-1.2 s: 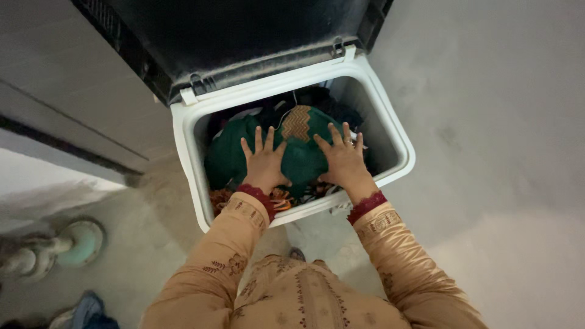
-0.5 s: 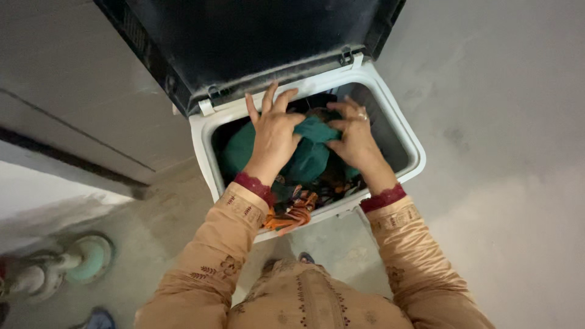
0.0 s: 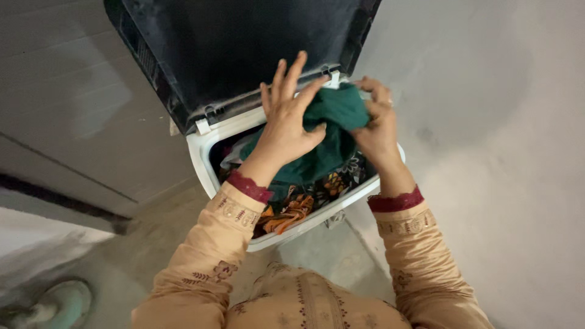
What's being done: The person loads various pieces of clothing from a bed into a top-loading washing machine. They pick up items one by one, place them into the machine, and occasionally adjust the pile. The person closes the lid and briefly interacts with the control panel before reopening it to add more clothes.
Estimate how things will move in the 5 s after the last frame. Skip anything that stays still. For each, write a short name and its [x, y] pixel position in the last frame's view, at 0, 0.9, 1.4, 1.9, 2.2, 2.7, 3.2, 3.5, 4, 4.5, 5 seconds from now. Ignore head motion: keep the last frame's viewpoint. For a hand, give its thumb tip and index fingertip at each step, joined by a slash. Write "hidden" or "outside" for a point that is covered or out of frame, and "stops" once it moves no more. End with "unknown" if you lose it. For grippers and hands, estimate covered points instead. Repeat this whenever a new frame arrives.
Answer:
green garment with gold patterned trim: [322, 135] [536, 220] outside outside outside outside outside outside outside outside outside
left hand: [326, 133]/[323, 90] [465, 225]/[452, 215] outside outside outside outside outside outside outside outside outside
right hand: [339, 117]/[342, 98] outside outside outside unknown

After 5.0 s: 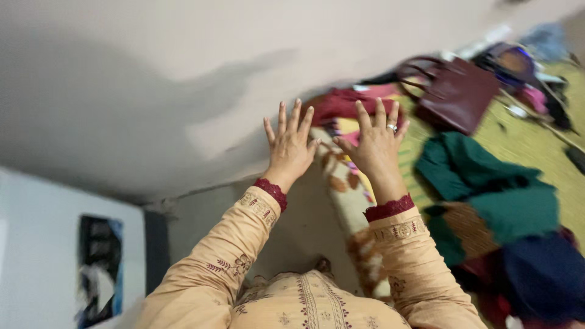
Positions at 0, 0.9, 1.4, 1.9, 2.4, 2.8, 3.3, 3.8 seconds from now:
orange and dark green patterned cloth: outside outside outside outside outside outside outside [49, 245]
left hand: [318, 142]/[310, 108] outside outside outside outside outside outside [47, 233]/[37, 237]
right hand: [335, 142]/[359, 102] [16, 228]/outside outside outside outside outside outside [157, 194]/[151, 176]

